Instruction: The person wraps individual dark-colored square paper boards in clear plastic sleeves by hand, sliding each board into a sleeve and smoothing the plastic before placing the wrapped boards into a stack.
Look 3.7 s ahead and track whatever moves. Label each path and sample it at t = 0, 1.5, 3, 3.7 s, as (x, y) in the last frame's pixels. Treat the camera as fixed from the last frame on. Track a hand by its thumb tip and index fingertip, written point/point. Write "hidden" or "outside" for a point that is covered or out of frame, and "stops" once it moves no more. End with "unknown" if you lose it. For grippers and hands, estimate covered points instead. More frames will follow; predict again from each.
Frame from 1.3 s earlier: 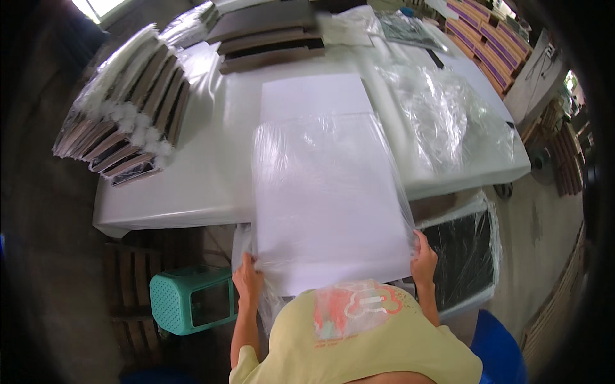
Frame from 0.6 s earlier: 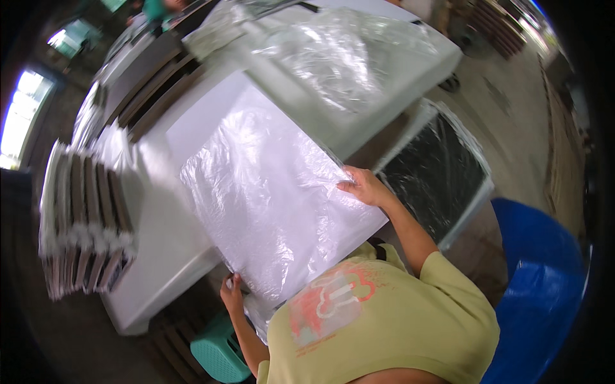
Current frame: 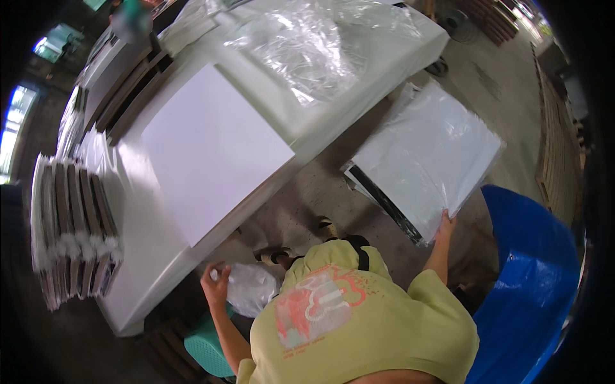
clear plastic sleeve: hidden hidden (245, 229) (286, 223)
bunch of clear plastic sleeves: (248, 288) (247, 262) (251, 248) (247, 260)
left hand: (226, 269)/(222, 265) (233, 263)/(244, 266) (235, 222)/(236, 221) (271, 300)/(271, 281)
right hand: (446, 210)/(450, 208) (286, 273)/(273, 264) (243, 213)/(246, 213) (313, 89)/(302, 95)

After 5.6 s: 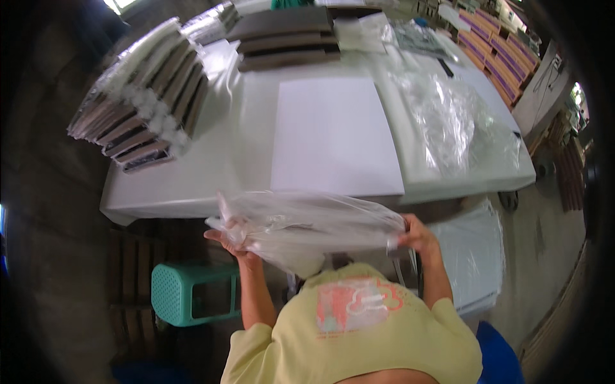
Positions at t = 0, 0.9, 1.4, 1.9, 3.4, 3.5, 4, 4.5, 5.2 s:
black-and-white paper board: (334, 133) (336, 152) (341, 172) (349, 165) (355, 83) (361, 86) (347, 151) (339, 195) (333, 187)
clear plastic sleeve: (309, 226) (342, 223) (343, 240) (343, 217) (359, 56) (364, 53) (345, 95) (333, 163) (330, 188)
bunch of clear plastic sleeves: (303, 263) (271, 223) (317, 262) (312, 253) (282, 209) (285, 206) (269, 229) (274, 280) (274, 284)
left hand: (242, 224)/(241, 210) (268, 227)/(269, 218) (277, 233)/(274, 229) (278, 216)/(275, 215) (265, 143)/(257, 132) (276, 148)/(255, 134) (278, 165)/(265, 161) (265, 225)/(261, 215) (276, 255)/(269, 248)
right hand: (403, 243)/(390, 218) (411, 217)/(415, 199) (414, 241)/(415, 233) (413, 202)/(412, 201) (457, 110)/(456, 108) (456, 109)/(465, 102) (414, 138)/(427, 131) (416, 194)/(417, 191) (402, 216)/(406, 217)

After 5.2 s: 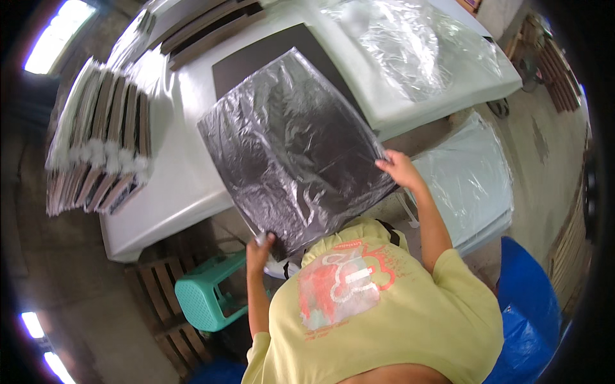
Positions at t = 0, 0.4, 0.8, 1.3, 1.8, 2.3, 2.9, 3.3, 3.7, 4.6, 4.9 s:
black-and-white paper board: (296, 154) (378, 148) (455, 193) (467, 181) stops
clear plastic sleeve: (296, 154) (378, 148) (455, 193) (467, 181) stops
clear plastic sleeve: hidden hidden hidden hidden hidden hidden hidden hidden hidden (268, 175) (279, 184)
bunch of clear plastic sleeves: (276, 267) (301, 235) (337, 201) (347, 217) (295, 246) (294, 220) (258, 173) (272, 180) (273, 187) (262, 208) (287, 221)
left hand: (267, 239)/(260, 233) (306, 232)/(302, 230) (403, 199)/(401, 191) (341, 199)/(338, 198) (278, 241)/(276, 243) (293, 216)/(293, 213) (264, 165)/(247, 158) (271, 171)/(264, 167) (253, 172)/(254, 167) (258, 166)/(257, 165) (265, 193)/(273, 199)
right hand: (383, 159)/(389, 158) (440, 227)/(439, 225) (444, 261)/(446, 259) (463, 222)/(473, 230) (482, 98)/(484, 98) (363, 20)/(360, 4) (272, 167)/(271, 159) (263, 158)/(265, 153) (265, 148)/(256, 135) (270, 147)/(275, 149) (295, 172)/(291, 177)

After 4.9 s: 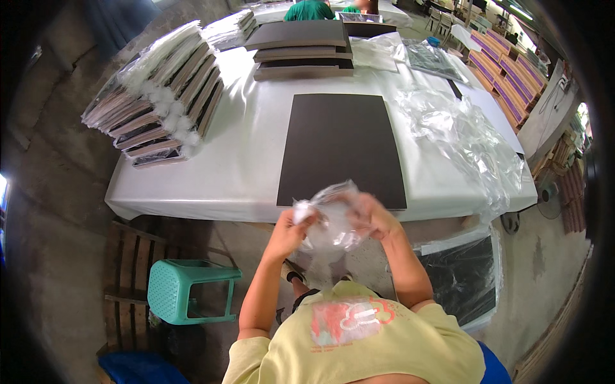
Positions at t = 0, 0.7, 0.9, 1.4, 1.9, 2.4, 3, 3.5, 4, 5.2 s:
black-and-white paper board: (341, 147) (341, 147) (341, 147) (341, 147) (341, 147) (341, 147) (340, 145) (337, 174) (353, 177) (361, 114)
clear plastic sleeve: (332, 211) (300, 231) (296, 232) (377, 252) (323, 216) (319, 234) (339, 216) (342, 246) (354, 231) (358, 81)
bunch of clear plastic sleeves: (322, 245) hidden hidden hidden hidden (291, 274) (239, 246) (264, 249) (275, 259) (295, 181)
left hand: (315, 214)/(317, 222) (203, 211)/(216, 200) (180, 222)/(212, 193) (260, 244)/(272, 226) (223, 241)/(242, 211) (225, 227)/(247, 209) (276, 210)/(273, 194) (275, 244)/(275, 240) (275, 231)/(274, 226) (279, 120)/(265, 105)
right hand: (352, 205)/(344, 209) (402, 206)/(368, 218) (422, 244)/(388, 214) (442, 199)/(419, 180) (431, 191)/(424, 188) (411, 253)/(394, 231) (405, 211)/(410, 197) (413, 234)/(416, 224) (415, 219)/(420, 218) (478, 125)/(487, 120)

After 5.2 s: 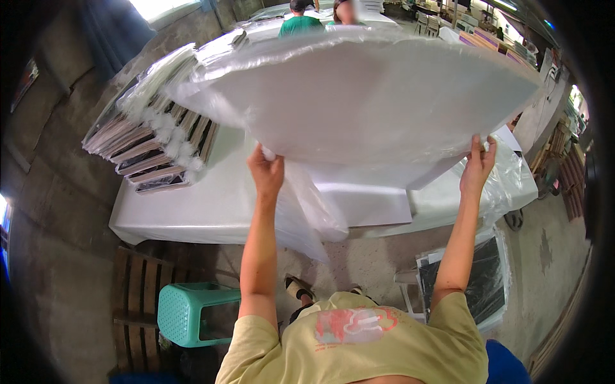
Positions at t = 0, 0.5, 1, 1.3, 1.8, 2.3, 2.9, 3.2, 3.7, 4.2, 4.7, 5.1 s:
black-and-white paper board: (360, 134) (343, 185) (352, 227) (345, 225) (340, 230) (332, 234) (464, 236) (478, 286) (470, 279) stops
clear plastic sleeve: (356, 101) (338, 130) (348, 187) (337, 206) (337, 213) (332, 234) (464, 236) (478, 286) (470, 279) stops
bunch of clear plastic sleeves: (303, 206) (240, 212) (258, 254) (267, 275) (259, 280) (260, 315) (315, 304) (336, 287) (366, 252) (336, 231) (322, 231) (311, 256)
left hand: (284, 147)/(269, 134) (284, 162)/(257, 148) (280, 228)/(272, 209) (282, 276)/(279, 253) (269, 287)/(268, 268) (246, 292)/(255, 290) (323, 291)/(322, 298) (354, 258)/(351, 262) (348, 217)/(362, 222) (322, 207)/(324, 205) (319, 217)/(318, 212) (301, 223)/(300, 220)
right hand: (474, 135)/(482, 129) (420, 163)/(425, 153) (422, 210)/(424, 201) (386, 247)/(386, 216) (421, 225)/(424, 214) (434, 250)/(432, 247) (457, 318)/(460, 314) (457, 336)/(458, 336) (416, 258)/(421, 248) (356, 208)/(356, 215) (327, 203)/(326, 203) (316, 208)/(318, 210)

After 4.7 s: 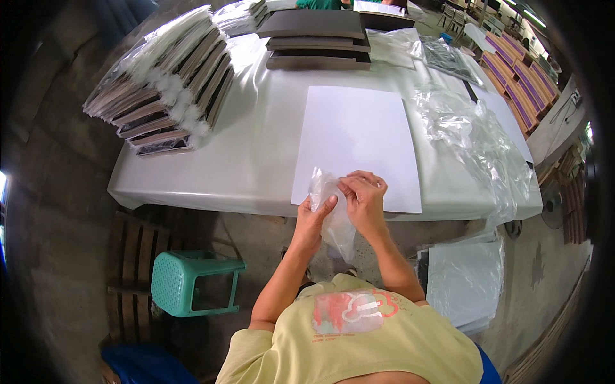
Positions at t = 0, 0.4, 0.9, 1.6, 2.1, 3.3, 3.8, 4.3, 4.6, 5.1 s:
clear plastic sleeve: hidden (323, 209) (315, 235) (349, 240) (376, 264) (385, 232) (333, 250) (390, 250) (343, 252) (356, 213)
bunch of clear plastic sleeves: (333, 213) (319, 238) (237, 265) (322, 254) (284, 237) hidden hidden hidden hidden (275, 225)
left hand: (333, 197)/(331, 192) (313, 202)/(311, 197) (216, 236)/(210, 239) (303, 201)/(309, 201) (302, 251)/(307, 227) (254, 179)/(287, 151) (238, 216)/(224, 172) (307, 255)/(319, 236) (245, 244)/(270, 232) (289, 207)/(283, 192)
right hand: (343, 184)/(341, 183) (331, 188)/(332, 190) (394, 185)/(392, 191) (387, 252)/(381, 239) (475, 278)/(441, 269) (432, 293)/(405, 288) (436, 286)/(418, 279) (468, 206)/(460, 190) (425, 262)/(415, 235) (421, 215)/(426, 201)

